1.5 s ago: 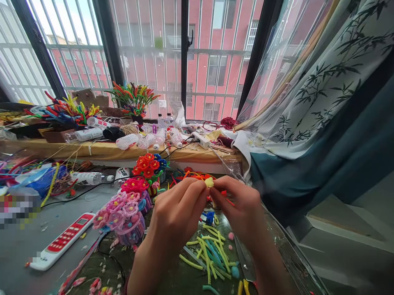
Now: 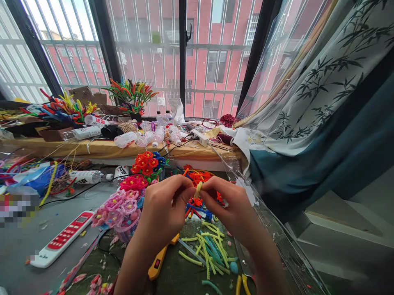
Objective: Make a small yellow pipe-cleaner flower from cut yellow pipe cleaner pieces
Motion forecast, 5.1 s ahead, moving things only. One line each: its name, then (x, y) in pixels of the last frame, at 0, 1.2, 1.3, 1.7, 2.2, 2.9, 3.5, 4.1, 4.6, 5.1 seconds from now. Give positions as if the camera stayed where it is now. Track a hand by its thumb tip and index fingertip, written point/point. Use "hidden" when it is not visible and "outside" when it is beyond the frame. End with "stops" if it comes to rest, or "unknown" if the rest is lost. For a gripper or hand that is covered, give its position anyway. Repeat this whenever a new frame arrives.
small yellow pipe-cleaner flower: (199, 187) (196, 186) (196, 186) (198, 187) (207, 178) (203, 178) (202, 188) (200, 196) stops
left hand: (190, 188)/(192, 199) (188, 189)/(190, 201) (189, 189)/(190, 201) (195, 188)/(193, 198) (198, 187)/(196, 187) (198, 187)/(200, 188) (192, 191)/(197, 201) (198, 199)/(198, 209) (196, 192)/(193, 200) (201, 202)/(198, 204)
right hand: (201, 194)/(201, 202) (196, 194)/(198, 201) (196, 194)/(197, 201) (198, 191)/(199, 198) (206, 182)/(205, 189) (204, 188)/(202, 191) (203, 199)/(205, 205) (202, 206)/(203, 211) (200, 202)/(202, 208) (202, 207)/(204, 214)

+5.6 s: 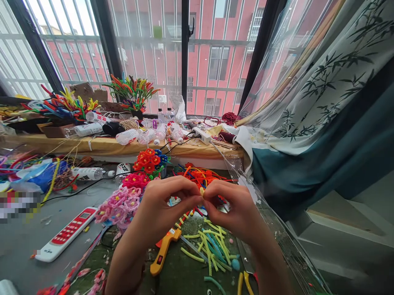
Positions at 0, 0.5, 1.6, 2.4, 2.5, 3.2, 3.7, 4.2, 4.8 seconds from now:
small yellow pipe-cleaner flower: (202, 191) (205, 181) (207, 179) (207, 186) (207, 185) (205, 181) (206, 178) (207, 175) (205, 175)
left hand: (202, 198)/(199, 204) (202, 192)/(201, 189) (203, 188)/(207, 192) (206, 191)/(206, 198) (207, 192)/(205, 198) (201, 187)/(201, 187) (202, 184)/(202, 190) (204, 183)/(203, 185) (202, 182)/(202, 186)
right hand: (205, 204)/(207, 213) (205, 188)/(205, 194) (206, 186)/(206, 196) (206, 192)/(208, 201) (206, 192)/(208, 202) (207, 183)/(207, 195) (207, 181)/(206, 194) (207, 180)/(205, 189) (207, 183)/(206, 190)

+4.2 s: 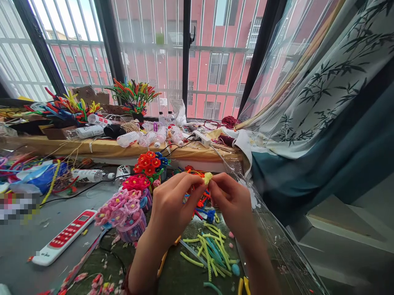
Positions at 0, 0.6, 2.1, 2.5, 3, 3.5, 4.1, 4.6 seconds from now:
small yellow pipe-cleaner flower: (207, 178) (205, 178) (203, 183) (206, 183) (205, 189) (208, 181) (210, 185) (210, 194)
left hand: (204, 186)/(204, 188) (203, 185)/(202, 189) (200, 188)/(201, 193) (204, 189)/(203, 193) (201, 188)/(200, 197) (203, 184)/(201, 190) (206, 188)/(206, 195) (211, 197)/(208, 206)
right hand: (208, 183)/(206, 192) (207, 186)/(206, 193) (205, 189)/(203, 197) (208, 190)/(208, 199) (206, 195)/(207, 205) (208, 187)/(207, 196) (209, 191)/(211, 201) (209, 196)/(212, 208)

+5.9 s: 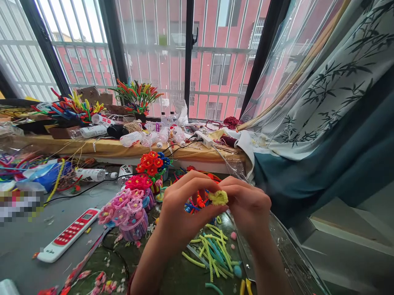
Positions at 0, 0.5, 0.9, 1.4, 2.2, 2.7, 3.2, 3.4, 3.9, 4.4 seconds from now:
small yellow pipe-cleaner flower: (219, 197) (218, 195) (215, 184) (214, 181) (213, 183) (213, 183) (212, 183) (211, 185) (210, 189) (207, 191)
left hand: (228, 205)/(221, 195) (224, 201)/(218, 192) (211, 191)/(214, 193) (210, 188)/(213, 192) (208, 191)/(214, 194) (210, 190)/(215, 192) (208, 190)/(213, 194) (207, 191)/(212, 196) (207, 195)/(209, 202) (206, 194)/(206, 203)
right hand: (217, 195)/(212, 202) (218, 193)/(212, 202) (216, 189)/(211, 199) (215, 188)/(213, 196) (214, 189)/(216, 201) (214, 189)/(217, 203) (213, 191)/(216, 203) (212, 192)/(215, 204) (210, 195)/(212, 205) (207, 197)/(207, 206)

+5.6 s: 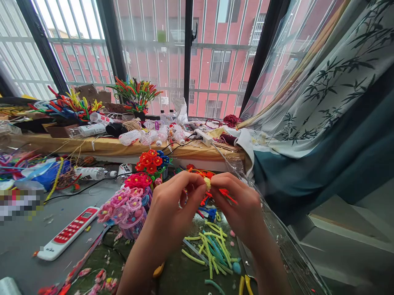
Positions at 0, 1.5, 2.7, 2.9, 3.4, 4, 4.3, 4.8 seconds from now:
small yellow pipe-cleaner flower: (207, 183) (209, 189) (212, 185) (211, 185) (213, 188) (218, 186) (216, 184) (216, 184)
left hand: (202, 187)/(205, 194) (206, 188)/(204, 197) (211, 193)/(207, 187) (213, 194)/(211, 181) (211, 193)/(214, 188) (210, 194)/(213, 195) (212, 193)/(216, 193) (205, 196)/(214, 191)
right hand: (211, 190)/(207, 194) (210, 192)/(210, 200) (221, 188)/(213, 194) (221, 190)/(213, 194) (214, 190)/(209, 193) (212, 189)/(206, 197) (212, 189)/(207, 198) (215, 189)/(218, 212)

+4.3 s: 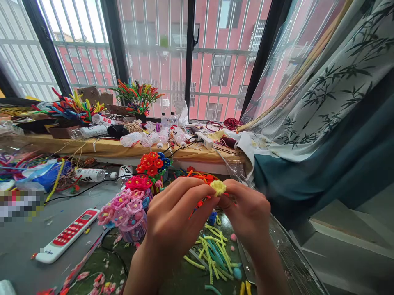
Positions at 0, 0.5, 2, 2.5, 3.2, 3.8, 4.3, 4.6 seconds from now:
small yellow pipe-cleaner flower: (218, 188) (217, 187) (215, 199) (211, 208) (212, 204) (218, 201) (208, 187) (210, 184)
left hand: (213, 196)/(218, 197) (206, 199)/(215, 195) (210, 200)/(208, 209) (203, 203)/(205, 216) (205, 199)/(202, 207) (218, 206)/(214, 200) (203, 193)/(203, 189) (211, 193)/(210, 189)
right hand: (214, 193)/(208, 201) (216, 193)/(219, 216) (215, 204)/(229, 220) (207, 213)/(226, 224) (209, 211)/(225, 225) (214, 202)/(207, 209) (209, 194)/(205, 184) (215, 187)/(205, 178)

